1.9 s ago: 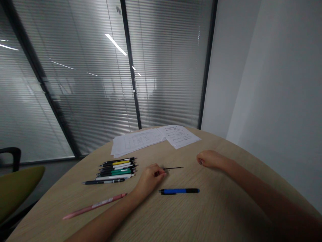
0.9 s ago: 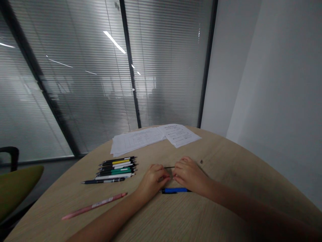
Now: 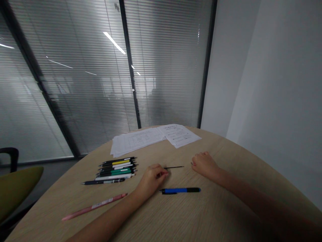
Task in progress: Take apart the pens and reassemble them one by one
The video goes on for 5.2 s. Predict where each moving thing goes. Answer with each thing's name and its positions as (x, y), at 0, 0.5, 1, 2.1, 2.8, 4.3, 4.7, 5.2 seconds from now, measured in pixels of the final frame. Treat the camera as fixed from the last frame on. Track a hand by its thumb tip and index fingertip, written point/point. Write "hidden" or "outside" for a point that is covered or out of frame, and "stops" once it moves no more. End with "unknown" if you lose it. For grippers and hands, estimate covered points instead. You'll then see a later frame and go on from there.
blue pen barrel: (179, 190) (179, 190) (174, 184) (167, 165) (154, 154) (187, 194) (180, 184) (186, 192)
black rubber pen grip: (193, 190) (191, 190) (186, 179) (194, 154) hidden (152, 169) stops
left hand: (166, 174)/(168, 176) (167, 171)/(168, 178) (177, 192)/(174, 185) (164, 170)/(166, 173) (153, 162)/(156, 165) (179, 197)/(179, 194) (171, 184)/(175, 181) (178, 197)/(182, 194)
right hand: (194, 164)/(196, 166) (197, 190)/(193, 186) (187, 182)/(184, 182) (194, 156)/(193, 157) (154, 167)/(158, 168) (190, 190)/(189, 192) (192, 190)/(190, 194) (189, 192)/(186, 202)

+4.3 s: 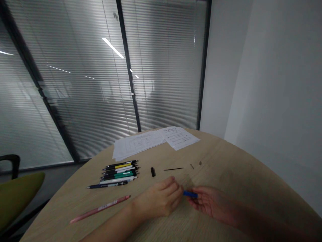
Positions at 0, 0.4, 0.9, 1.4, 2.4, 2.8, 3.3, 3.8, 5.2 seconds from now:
blue pen barrel: (187, 194) (181, 185) (186, 192) (177, 189) (159, 172) (163, 163) (186, 185) (194, 202) (165, 173)
small white plastic pen part: hidden hidden hidden hidden (166, 185) (166, 185) (166, 185) (166, 185) (184, 173)
left hand: (180, 196)/(180, 194) (172, 184)/(176, 182) (179, 196)/(182, 194) (174, 179)/(174, 180) (157, 161)/(156, 164) (150, 159)/(157, 159) (171, 192)/(180, 189) (198, 211)/(200, 212) (162, 180)/(164, 180)
right hand: (190, 190)/(189, 192) (192, 190)/(190, 194) (189, 192)/(186, 202) (189, 196)/(184, 205) (194, 191)/(191, 195) (188, 199)/(187, 199) (190, 188)/(190, 178) (191, 194)/(196, 196) (184, 173)/(185, 174)

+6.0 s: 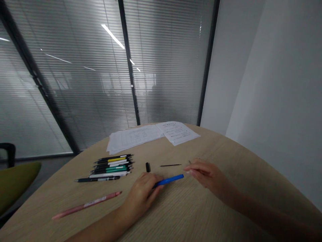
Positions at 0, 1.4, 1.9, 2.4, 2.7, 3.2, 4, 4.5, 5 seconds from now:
blue pen barrel: (168, 181) (171, 184) (153, 168) (170, 193) (173, 194) (175, 193) (172, 188) stops
black rubber pen grip: (148, 167) (148, 167) (148, 167) (148, 167) (148, 167) (148, 167) (164, 158) (190, 175) (190, 177)
small white plastic pen part: (187, 169) (186, 177) hidden hidden hidden hidden hidden hidden hidden
left hand: (160, 185)/(164, 184) (163, 190)/(167, 187) (153, 176)/(157, 176) (165, 198)/(167, 197) (167, 201)/(169, 198) (168, 201)/(170, 198) (166, 196)/(168, 194) stops
right hand: (190, 172)/(185, 173) (186, 183)/(183, 175) (189, 171)/(186, 168) (170, 172)/(167, 173) (167, 163)/(167, 164) (168, 163)/(166, 164) (164, 160)/(161, 157) (192, 177)/(191, 170) (193, 180)/(189, 174)

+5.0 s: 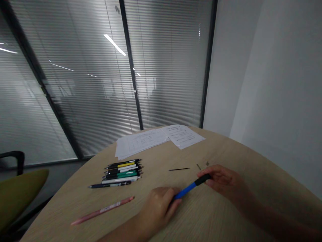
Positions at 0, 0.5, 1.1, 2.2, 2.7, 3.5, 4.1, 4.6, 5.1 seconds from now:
blue pen barrel: (184, 192) (180, 190) (170, 167) (162, 165) (167, 166) (166, 166) (172, 172) (169, 168) (162, 164)
black rubber pen grip: (203, 179) (190, 184) (175, 161) (168, 160) (174, 163) (174, 163) (181, 169) (176, 163) (164, 156)
thin ink refill: (179, 169) (179, 169) (179, 169) (191, 141) (196, 157) (197, 156) (192, 165) (184, 158) (166, 147)
left hand: (178, 200)/(180, 197) (178, 194)/(178, 194) (167, 173)/(170, 172) (161, 167)/(163, 166) (163, 169)/(166, 168) (163, 169)/(166, 168) (166, 173)/(170, 172) (165, 171)/(169, 170) (162, 168)/(165, 168)
right hand: (205, 183)/(201, 177) (194, 185)/(191, 181) (188, 168)/(182, 164) (203, 148)/(200, 151) (212, 156)/(212, 160) (214, 155)/(213, 160) (201, 165)/(201, 170) (197, 156)/(196, 159) (199, 165)/(203, 166)

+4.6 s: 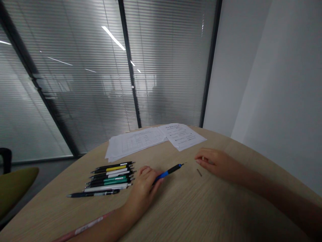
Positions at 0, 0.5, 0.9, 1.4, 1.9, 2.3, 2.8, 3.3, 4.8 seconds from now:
blue pen barrel: (165, 175) (157, 169) (159, 172) (164, 179) (164, 178) (166, 180) (167, 180) (168, 181) (170, 185)
black rubber pen grip: (173, 169) (159, 161) (163, 167) (171, 176) (171, 176) (173, 177) (174, 176) (176, 178) (178, 179)
thin ink refill: (183, 164) (161, 151) (168, 160) (180, 173) (181, 172) (184, 172) (185, 171) (186, 174) (188, 172)
small metal spring: (199, 172) hidden hidden hidden (203, 199) (199, 187) (193, 168) (192, 168) (191, 170)
left hand: (160, 178)/(164, 177) (156, 174)/(161, 175) (158, 177)/(161, 175) (162, 181)/(165, 179) (162, 181)/(165, 180) (163, 182)/(165, 182) (164, 183)/(166, 183) (165, 184)/(167, 184) (164, 187)/(167, 188)
right hand: (198, 161)/(196, 164) (200, 170)/(203, 171) (198, 170)/(198, 173) (200, 178)/(198, 181) (206, 196)/(202, 199) (200, 185)/(197, 187) (195, 169)/(197, 169) (195, 171)/(196, 170) (192, 168)/(195, 171)

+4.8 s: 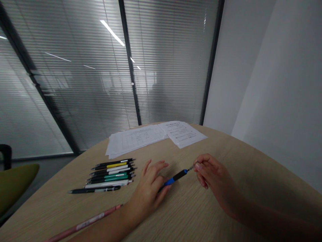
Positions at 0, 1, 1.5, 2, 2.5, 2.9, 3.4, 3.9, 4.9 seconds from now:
small metal spring: (192, 167) (191, 173) (190, 172) (191, 175) (190, 173) (190, 174) hidden hidden hidden
metal pen tip cone: (210, 166) (210, 166) (210, 166) (210, 166) (210, 166) (209, 166) (191, 169) (193, 170) (189, 174)
right hand: (194, 165)/(196, 168) (189, 177)/(192, 176) (196, 173)/(190, 171) (193, 175)/(191, 178) (215, 162)/(206, 157) (212, 167)/(206, 165) (195, 169)/(191, 170) (195, 170)/(191, 173) (191, 174)/(190, 177)

